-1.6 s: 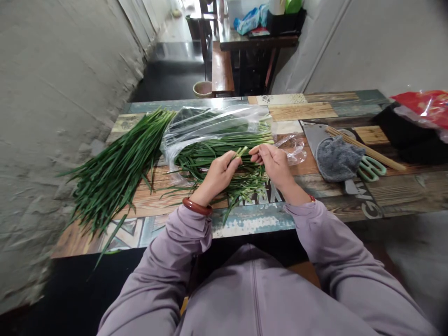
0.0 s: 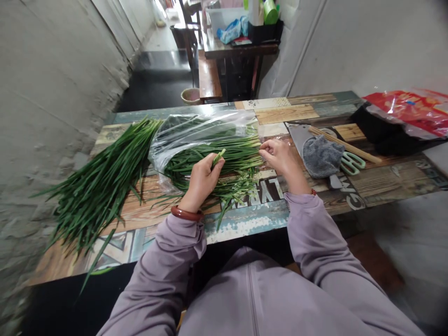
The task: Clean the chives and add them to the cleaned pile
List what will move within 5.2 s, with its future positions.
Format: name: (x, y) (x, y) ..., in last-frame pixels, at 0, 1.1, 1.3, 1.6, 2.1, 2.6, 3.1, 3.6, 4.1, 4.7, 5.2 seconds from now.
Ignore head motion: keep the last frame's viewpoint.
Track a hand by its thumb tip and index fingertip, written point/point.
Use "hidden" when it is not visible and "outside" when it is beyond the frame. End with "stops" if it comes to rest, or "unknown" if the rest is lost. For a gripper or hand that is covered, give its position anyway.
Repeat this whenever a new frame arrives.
bunch of green chives: (216, 160) (225, 165) (215, 159) (218, 162) (220, 164) (218, 164) (225, 169) (227, 170) (224, 166) stops
left hand: (223, 160)/(222, 168) (226, 166)/(226, 169) (222, 160)/(219, 168) (226, 164)/(220, 170) (226, 163)/(222, 170) (223, 163)/(223, 167) (230, 171)/(232, 167) (230, 170)/(230, 170) (227, 168)/(226, 170) stops
right hand: (261, 150)/(260, 151) (250, 147)/(249, 160) (258, 141)/(258, 154) (257, 147)/(256, 154) (250, 158)/(249, 161) (253, 146)/(251, 149) (248, 148)/(249, 153) (266, 135)/(265, 140) (250, 162)/(248, 165) (240, 162)/(242, 166) (238, 170)/(234, 172)

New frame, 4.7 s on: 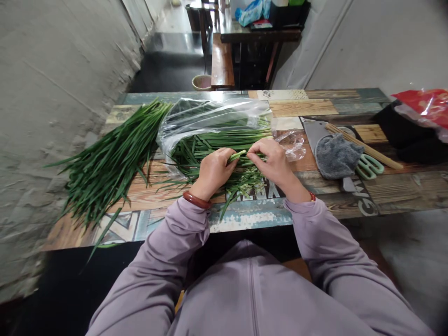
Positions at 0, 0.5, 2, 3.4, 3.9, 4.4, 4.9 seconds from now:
bunch of green chives: (234, 157) (235, 156) (227, 151) (242, 172) (228, 152) (233, 154) (227, 150)
left hand: (237, 159)/(236, 160) (236, 158)/(235, 159) (231, 151)/(231, 154) (243, 175)/(242, 176) (234, 149)/(235, 154) (239, 157)/(235, 165) (236, 152)/(231, 164)
right hand: (251, 152)/(252, 157) (247, 161)/(243, 162) (262, 148)/(260, 146) (263, 139)/(263, 143) (266, 137)/(262, 150) (254, 145)/(254, 155) (253, 150)/(250, 152)

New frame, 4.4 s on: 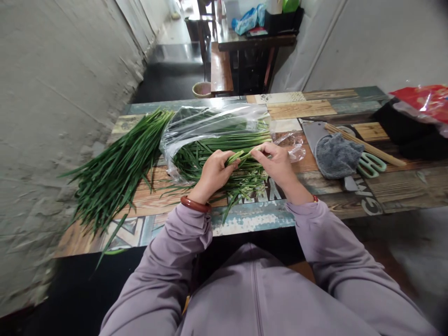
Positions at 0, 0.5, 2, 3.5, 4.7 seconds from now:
left hand: (238, 160)/(235, 169) (235, 156)/(231, 167) (233, 160)/(232, 164) (236, 164)/(240, 159) (235, 156)/(235, 161)
right hand: (252, 149)/(253, 158) (251, 153)/(249, 156) (250, 161)/(248, 167) (273, 135)/(270, 145) (272, 165)/(271, 160)

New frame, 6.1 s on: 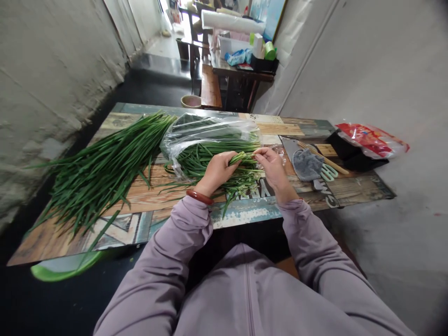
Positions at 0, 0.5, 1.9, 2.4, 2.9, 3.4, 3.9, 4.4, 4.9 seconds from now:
bunch of green chives: (236, 159) (236, 159) (234, 160) (236, 164) (234, 160) (229, 156) (236, 164) (224, 151) (227, 155)
left hand: (241, 160)/(235, 168) (240, 161)/(233, 169) (240, 160)/(233, 168) (238, 167)/(234, 171) (239, 161)/(234, 168) (238, 156)/(231, 165) (243, 164)/(241, 169) (233, 150)/(232, 158) (237, 154)/(235, 160)
right hand: (255, 154)/(255, 154) (248, 151)/(248, 156) (260, 148)/(258, 150) (246, 163)/(244, 165) (261, 149)/(257, 149) (256, 153)/(254, 155) (253, 154)/(251, 157) (264, 152)/(261, 156) (261, 163)/(261, 165)

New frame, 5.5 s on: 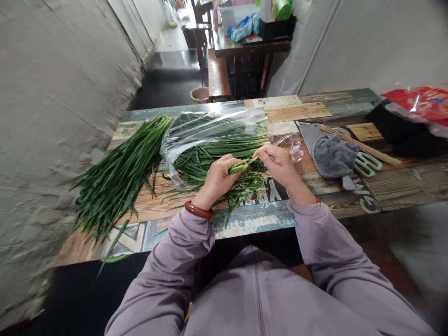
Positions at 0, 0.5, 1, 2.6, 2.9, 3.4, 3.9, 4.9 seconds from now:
bunch of green chives: (236, 168) (236, 168) (242, 174) (225, 159) (227, 158) (315, 129) (338, 123) (312, 142)
left hand: (246, 167)/(246, 171) (245, 166)/(242, 175) (246, 175)/(250, 174) (254, 179)/(236, 140) (222, 165)/(223, 142) (203, 150)/(194, 135) (202, 149)/(198, 129) (182, 193)/(188, 175)
right hand: (258, 152)/(254, 160) (259, 151)/(258, 155) (250, 159)/(252, 162) (239, 153)/(245, 152) (241, 138)/(242, 138) (385, 101)/(388, 109) (416, 107)/(426, 115) (393, 131)/(411, 138)

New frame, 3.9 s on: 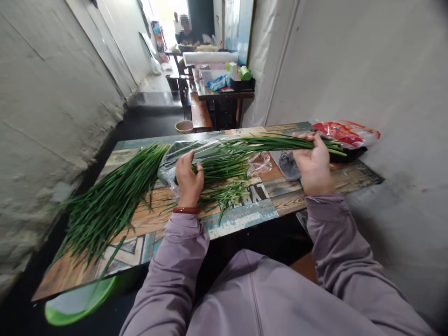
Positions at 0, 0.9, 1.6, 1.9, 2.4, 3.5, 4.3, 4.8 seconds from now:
bunch of green chives: (283, 143) (271, 154) (228, 192) (170, 177) (122, 153) hidden hidden hidden
single chive stalk: hidden hidden hidden hidden hidden (220, 189) (231, 187) (223, 178)
left hand: (198, 166)/(195, 151) (181, 204)/(185, 188) (218, 201)/(220, 189) (163, 193)/(166, 187) (123, 159)/(119, 155) (211, 203)/(212, 191) (223, 198)/(228, 195) (220, 170)/(224, 169)
right hand: (315, 133)/(317, 136) (309, 145)/(313, 147) (240, 166)/(242, 172) (222, 185)/(218, 180) (219, 197)/(217, 197) (250, 188)/(246, 186) (257, 193)/(252, 189) (236, 177)/(237, 181)

